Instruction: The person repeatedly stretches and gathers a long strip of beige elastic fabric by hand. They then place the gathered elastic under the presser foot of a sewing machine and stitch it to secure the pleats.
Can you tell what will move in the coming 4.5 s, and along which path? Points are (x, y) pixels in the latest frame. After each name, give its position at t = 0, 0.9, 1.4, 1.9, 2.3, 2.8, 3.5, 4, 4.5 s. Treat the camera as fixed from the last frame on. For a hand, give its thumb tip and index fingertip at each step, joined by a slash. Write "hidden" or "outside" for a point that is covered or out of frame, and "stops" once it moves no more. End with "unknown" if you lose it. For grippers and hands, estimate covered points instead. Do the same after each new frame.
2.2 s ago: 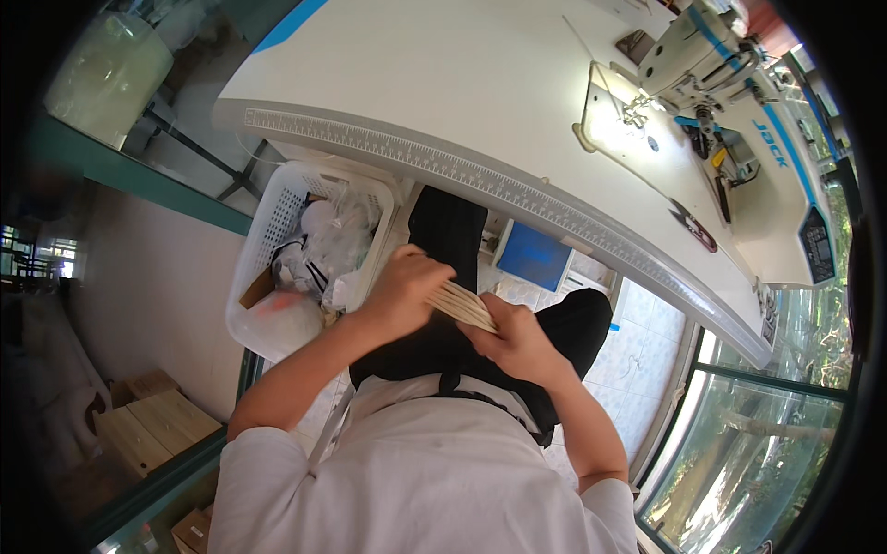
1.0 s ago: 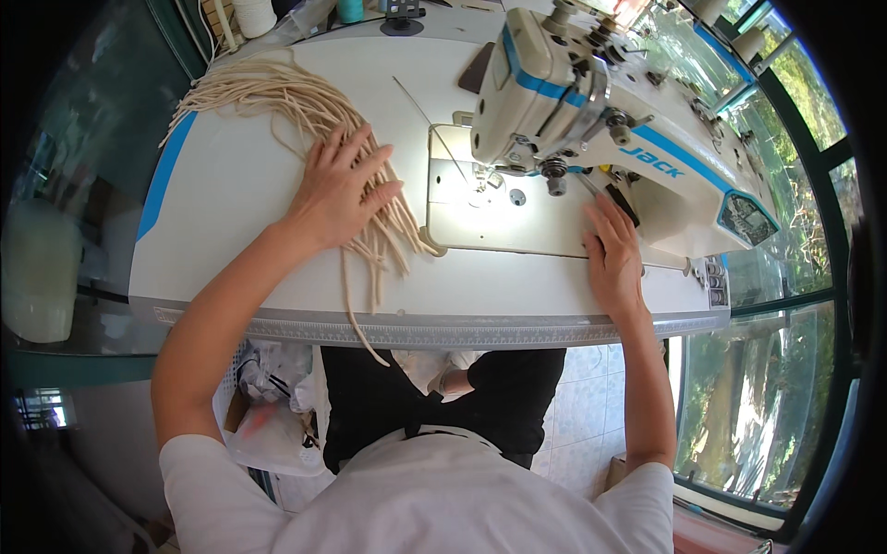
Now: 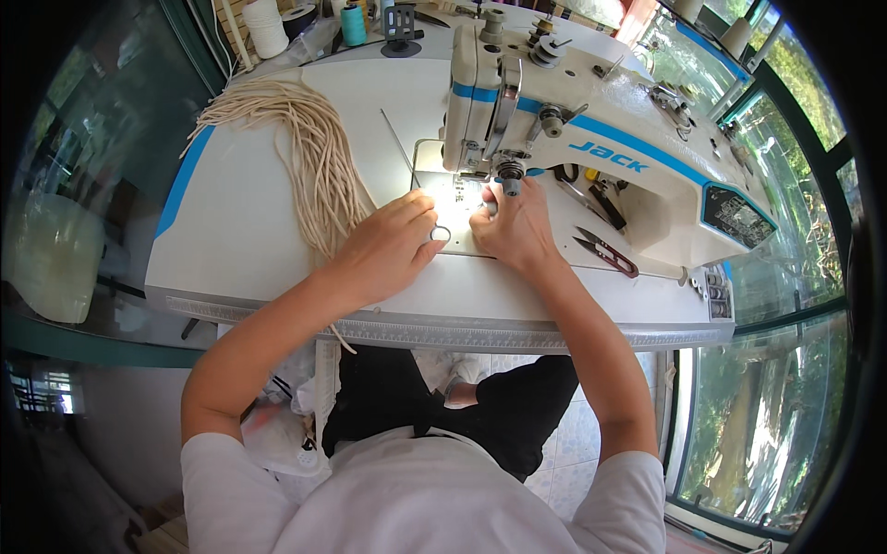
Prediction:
left hand: (438, 249)/(437, 216) (253, 319)/(231, 363) (453, 296)/(460, 257) (416, 194)/(406, 157) (406, 130)/(408, 121) (387, 104)/(394, 93) (407, 122)/(419, 107) (355, 159)/(376, 148) (362, 173)/(359, 173)
right hand: (490, 212)/(495, 209) (680, 236)/(684, 239) (520, 257)/(524, 257) (514, 261)/(519, 260) (513, 257)/(517, 252) (512, 260)/(516, 256) (464, 267)/(467, 260) (370, 177)/(379, 167) (384, 199)/(388, 196)

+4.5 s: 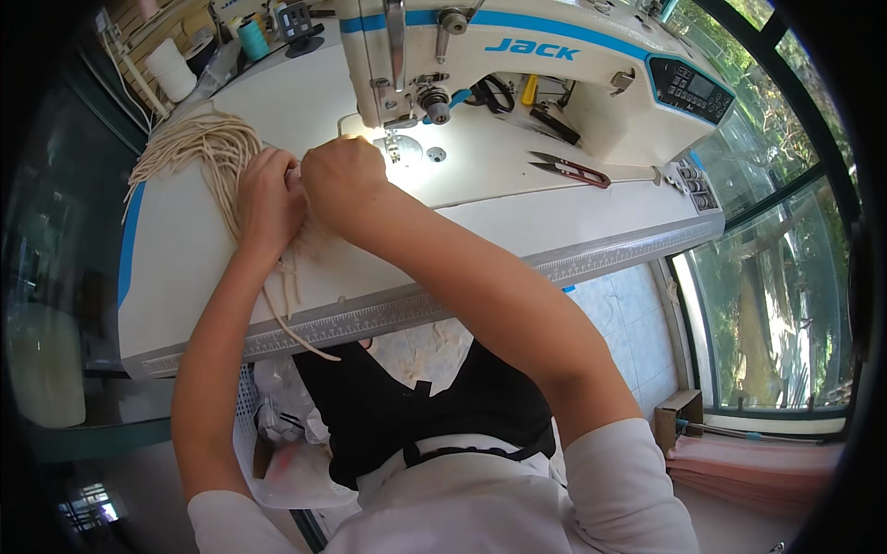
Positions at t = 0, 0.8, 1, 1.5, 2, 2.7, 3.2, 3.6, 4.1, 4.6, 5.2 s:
single beige fabric cord: hidden (309, 176) (319, 197) (308, 204) (301, 204) (309, 198) (305, 200) (303, 204) stops
red-handled thread snips: (571, 170) (571, 170) (571, 170) (571, 170) (571, 170) (562, 168) (467, 189) (493, 173) (524, 155) stops
left hand: (294, 170)/(291, 171) (296, 174)/(291, 173) (308, 186)/(301, 184) (403, 155)/(382, 140) (395, 158)/(388, 162) (408, 186)/(411, 182) (407, 185)/(405, 184) (386, 168)/(383, 165) (390, 160)/(385, 157) (384, 164)/(382, 164) (389, 162)/(390, 159)
right hand: (322, 188)/(326, 185) (578, 145)/(583, 148) (540, 80)/(539, 70) (429, 160)/(433, 157) (424, 164)/(428, 166) (578, 180)/(572, 160) (461, 201)/(464, 172) (477, 173)/(476, 131) (432, 153)/(437, 155) (408, 157)/(434, 161) (421, 152)/(434, 165)

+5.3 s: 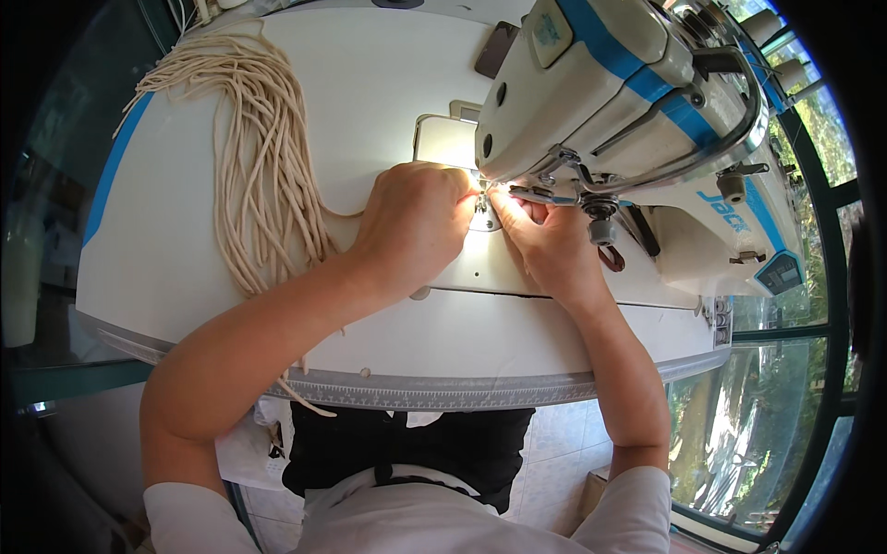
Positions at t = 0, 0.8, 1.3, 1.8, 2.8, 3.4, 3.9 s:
left hand: (465, 197)/(465, 193) (462, 197)/(458, 201) (469, 197)/(449, 204) (469, 197)/(454, 201) stops

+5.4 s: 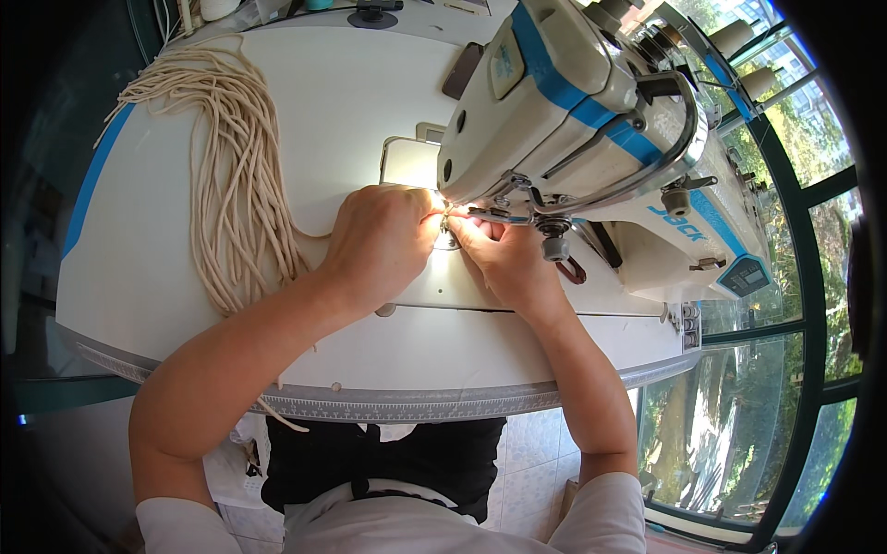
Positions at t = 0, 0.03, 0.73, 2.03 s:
left hand: (428, 217)/(411, 225) (428, 217)/(411, 225) (431, 216)/(419, 222) (428, 237)/(431, 232)

